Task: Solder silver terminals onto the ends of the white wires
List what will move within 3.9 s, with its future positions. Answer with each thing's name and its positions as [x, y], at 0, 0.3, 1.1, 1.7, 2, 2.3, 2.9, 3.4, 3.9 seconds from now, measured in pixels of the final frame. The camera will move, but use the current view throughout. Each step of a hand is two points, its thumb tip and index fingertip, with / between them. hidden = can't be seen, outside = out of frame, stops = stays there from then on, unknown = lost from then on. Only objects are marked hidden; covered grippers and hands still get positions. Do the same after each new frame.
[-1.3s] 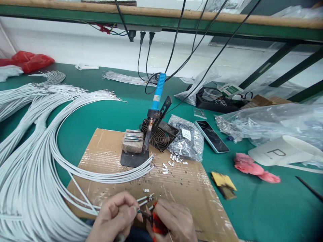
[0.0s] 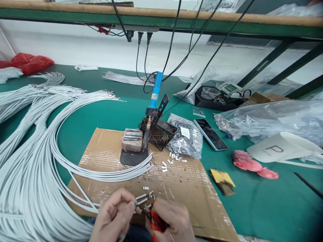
red-handled scissors: [155, 220] [155, 220] [155, 222] [157, 220] [154, 220] [154, 220] [156, 219] [156, 219] [193, 214]
right hand: [152, 213]/[159, 231] [154, 212]/[160, 229] [150, 211]/[152, 228] [151, 208]/[162, 229] [154, 214]/[157, 228] [154, 213]/[154, 226] [156, 212]/[159, 228] [156, 211]/[159, 227] [169, 197]/[171, 222]

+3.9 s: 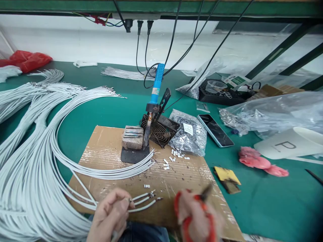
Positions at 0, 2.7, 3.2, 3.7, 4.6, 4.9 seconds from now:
red-handled scissors: [195, 214] [275, 195] stops
white wire: [120, 219] [132, 180] [134, 182] [134, 186] [130, 181] [131, 181]
thin solder wire: hidden [163, 180] [158, 192] [164, 188] [174, 188] [177, 188]
left hand: [133, 197]/[135, 209] [143, 173]/[140, 178] [141, 168]/[139, 179] [155, 176]/[142, 184] [144, 174]/[139, 177] [145, 175]/[140, 176]
right hand: [171, 196]/[173, 221] [145, 171]/[139, 173] [145, 177]/[142, 175] [149, 174]/[151, 187] [154, 179]/[153, 182] [151, 173]/[148, 175]

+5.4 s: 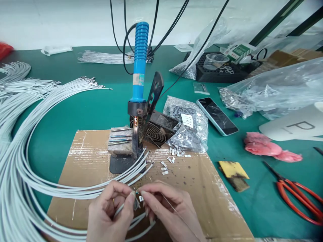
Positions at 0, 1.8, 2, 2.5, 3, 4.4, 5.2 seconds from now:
white wire: [122, 206] [119, 193] [119, 192] [120, 186] [120, 177] stops
thin solder wire: [175, 210] [166, 202] [168, 195] [163, 194] [162, 184] stops
small silver terminal: [140, 196] [138, 179] [136, 178] [137, 172] [136, 163] stops
left hand: [136, 193]/[133, 198] [136, 184]/[130, 189] [135, 182]/[129, 187] [135, 174]/[132, 181] [132, 165]/[128, 170] [129, 164]/[130, 168] [132, 164]/[130, 167]
right hand: [139, 189]/[139, 195] [147, 186]/[155, 203] [149, 176]/[156, 192] [148, 178]/[152, 192] [147, 168]/[150, 181] stops

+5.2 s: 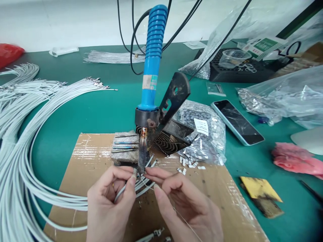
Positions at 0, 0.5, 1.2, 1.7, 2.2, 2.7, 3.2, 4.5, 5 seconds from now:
white wire: [121, 191] [122, 191] [122, 192] [122, 192] [122, 192] [122, 193] [123, 193] outside outside
white wire: hidden hidden hidden hidden hidden hidden hidden [132, 200] [133, 214]
thin solder wire: [174, 208] [173, 206] [172, 206] [172, 206] [172, 205] [172, 205] [172, 205] [242, 216] [227, 240]
small silver terminal: [141, 175] [142, 175] [142, 175] [142, 176] [142, 176] [142, 176] [142, 177] outside outside
right hand: [156, 183]/[159, 202] [155, 183]/[157, 200] [154, 184]/[158, 201] [154, 183]/[158, 200] [154, 183]/[158, 200] [153, 185]/[156, 199] [152, 184]/[154, 198] [244, 193]/[208, 190] [178, 183]/[179, 189]

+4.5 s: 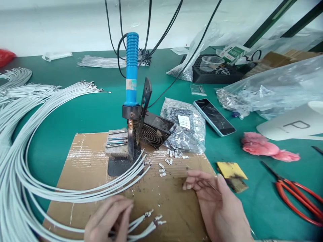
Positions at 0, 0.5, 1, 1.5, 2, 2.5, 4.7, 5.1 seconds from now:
white wire: [126, 188] [126, 198] [125, 212] [119, 210] [120, 213] [122, 216] hidden [119, 214]
thin solder wire: [212, 189] [203, 211] [193, 210] [176, 214] [175, 224] [172, 220] [176, 214] [173, 214]
small silver terminal: [163, 174] [163, 172] [164, 178] [139, 196] [137, 202] [138, 206] [139, 206] [139, 203]
right hand: [213, 170]/[188, 173] [165, 171]/[167, 176] [165, 180]/[162, 178] [141, 193]/[140, 201] [138, 202]/[132, 208] [136, 203]/[134, 208] [141, 197]/[135, 197] [143, 194]/[134, 192]

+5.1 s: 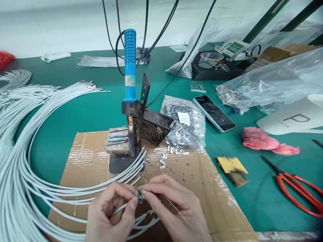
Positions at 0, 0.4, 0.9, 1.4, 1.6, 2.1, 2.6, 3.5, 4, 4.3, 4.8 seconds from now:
white wire: [122, 208] [120, 196] [118, 180] [117, 173] stops
thin solder wire: [174, 207] [159, 189] [159, 189] [160, 182] [160, 181] [160, 180] [160, 180] stops
small silver terminal: [140, 198] [139, 184] [134, 168] [134, 161] stops
left hand: [144, 198]/[135, 203] [138, 188]/[131, 192] [131, 173]/[127, 175] [129, 164]/[127, 167] [127, 163]/[127, 166] [127, 163]/[126, 167] [127, 163]/[126, 166] [128, 164]/[126, 167] [129, 164]/[125, 166] [128, 164]/[125, 166] [130, 164]/[127, 168]
right hand: [144, 189]/[136, 187] [166, 180]/[159, 190] [149, 175]/[152, 188] [148, 166]/[151, 179] [149, 165]/[151, 177] [148, 164]/[151, 177] stops

